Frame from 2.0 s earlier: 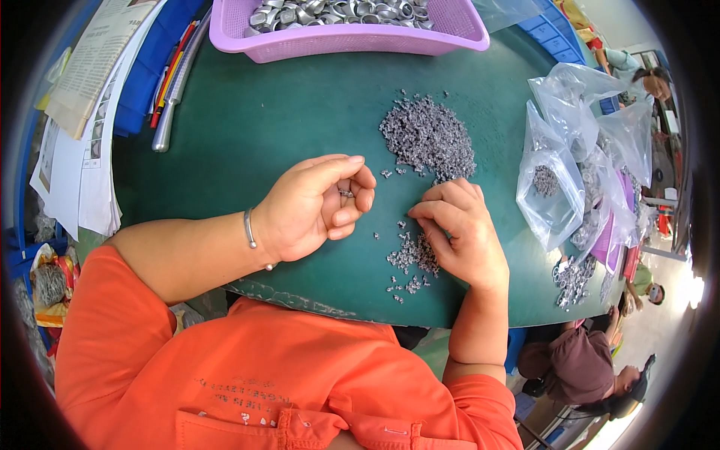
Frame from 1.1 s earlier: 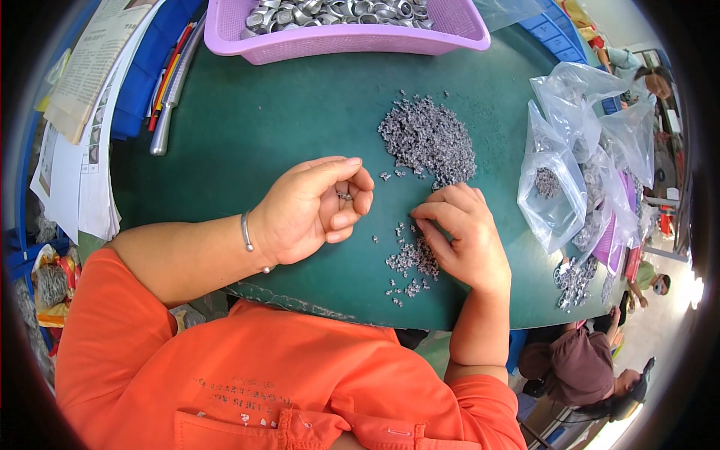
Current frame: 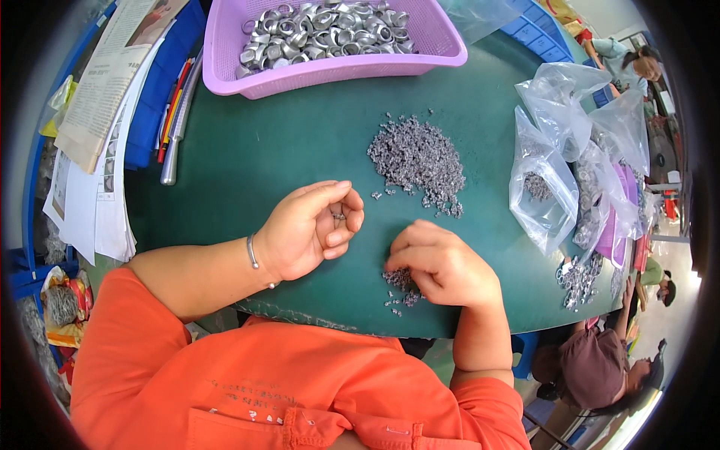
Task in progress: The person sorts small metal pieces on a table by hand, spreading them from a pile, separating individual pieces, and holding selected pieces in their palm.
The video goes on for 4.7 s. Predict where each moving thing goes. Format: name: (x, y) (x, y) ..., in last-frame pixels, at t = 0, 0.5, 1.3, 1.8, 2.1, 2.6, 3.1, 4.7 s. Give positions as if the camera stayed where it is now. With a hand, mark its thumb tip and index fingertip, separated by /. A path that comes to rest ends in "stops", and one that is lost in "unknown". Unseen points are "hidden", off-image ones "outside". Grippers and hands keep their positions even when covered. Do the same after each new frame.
small cluster of grey metal pieces: hidden hidden hidden hidden hidden (410, 211) (384, 226) (381, 227)
right hand: (409, 269)/(385, 261) (417, 227)/(396, 203) (403, 234)/(399, 227) (403, 246)/(391, 236) (387, 253)/(382, 247) (423, 225)/(424, 207) (418, 237)/(392, 220) (408, 242)/(409, 235)

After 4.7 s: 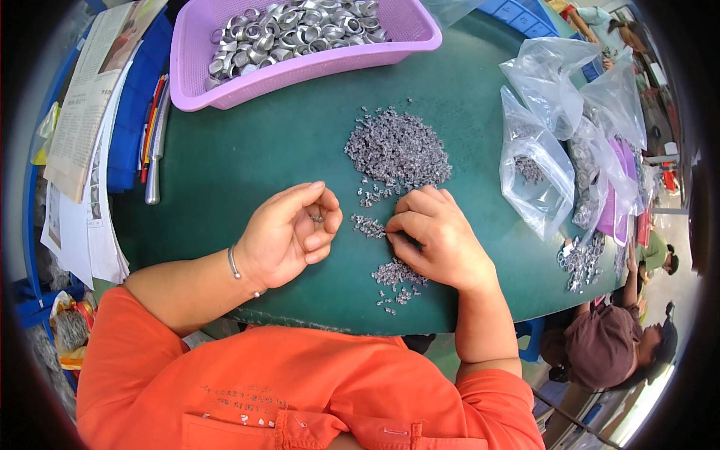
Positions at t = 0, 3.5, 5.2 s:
right hand: (396, 238)/(396, 231) (421, 231)/(420, 222) (423, 246)/(418, 240)

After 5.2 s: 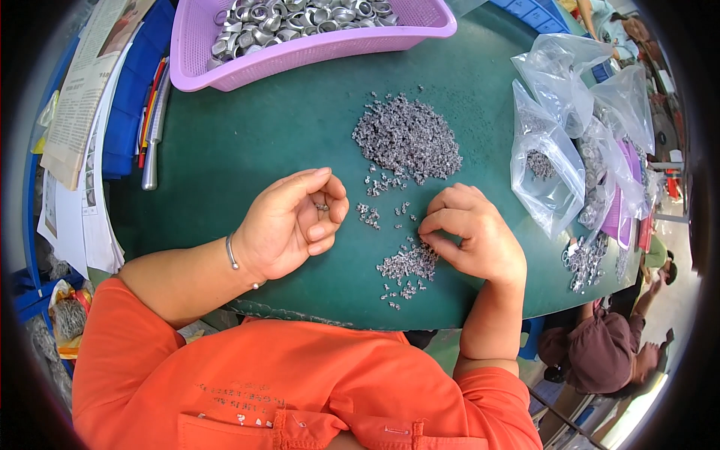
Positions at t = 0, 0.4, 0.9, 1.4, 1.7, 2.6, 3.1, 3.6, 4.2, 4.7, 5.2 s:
right hand: (430, 239)/(426, 232) (434, 227)/(411, 215) (395, 233)/(382, 221) (427, 211)/(422, 201) (420, 218)/(419, 211) (420, 218)/(420, 210) (429, 207)/(428, 200) (442, 203)/(443, 195) (423, 226)/(423, 217) (421, 218)/(417, 209) (421, 230)/(418, 217)

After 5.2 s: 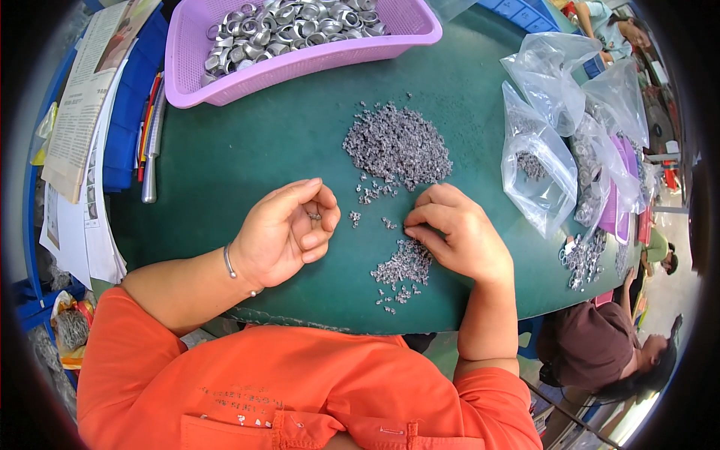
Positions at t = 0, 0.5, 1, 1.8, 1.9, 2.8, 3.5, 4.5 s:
small cluster of grey metal pieces: (354, 218) (354, 218) (354, 218) (354, 218) (354, 218) (354, 218) (382, 221) hidden
right hand: (415, 236)/(412, 223) (403, 243)/(407, 227) (421, 230)/(414, 221) (424, 232)/(419, 218) (423, 231)/(419, 218) (405, 247)/(389, 227) (402, 229)/(404, 217) (411, 224)/(406, 216)

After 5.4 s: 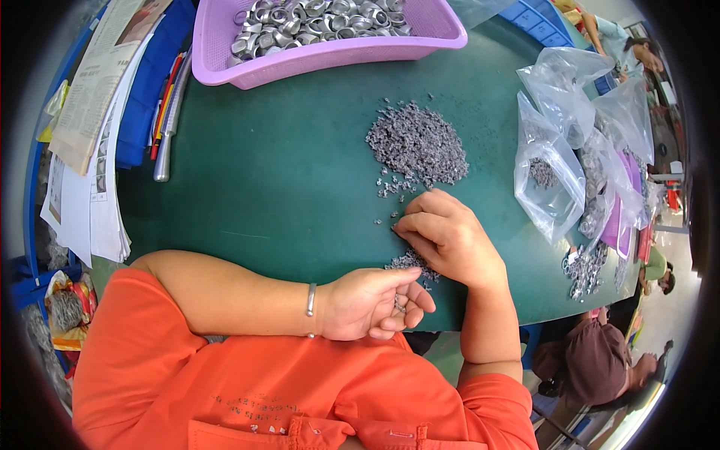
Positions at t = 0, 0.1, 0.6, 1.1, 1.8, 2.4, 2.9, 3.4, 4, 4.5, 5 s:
right hand: (407, 234)/(405, 224) (416, 231)/(413, 222) (408, 240)/(409, 228) (400, 234)/(399, 224) (433, 213)/(432, 205) (444, 204)/(443, 194) (419, 231)/(409, 216) (442, 199)/(435, 186) (421, 217)/(420, 205) stops

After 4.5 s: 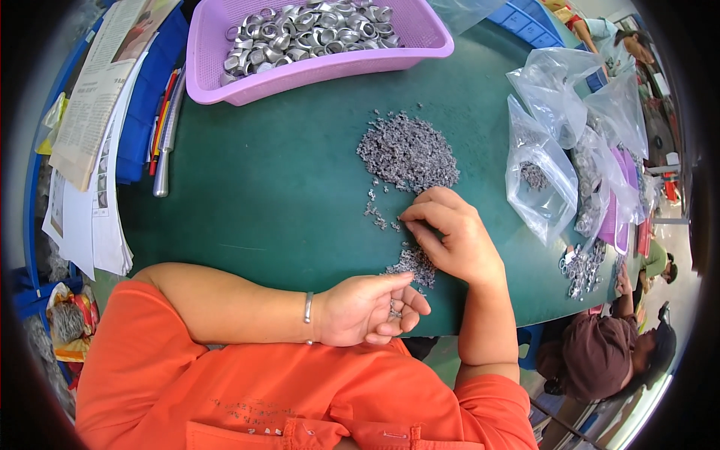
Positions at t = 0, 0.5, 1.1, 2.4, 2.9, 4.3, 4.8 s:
right hand: (412, 225)/(409, 215) (411, 225)/(408, 215) (405, 242)/(406, 229) (432, 222)/(431, 214) (442, 222)/(440, 214) (394, 241)/(391, 227) (382, 227)/(379, 217)

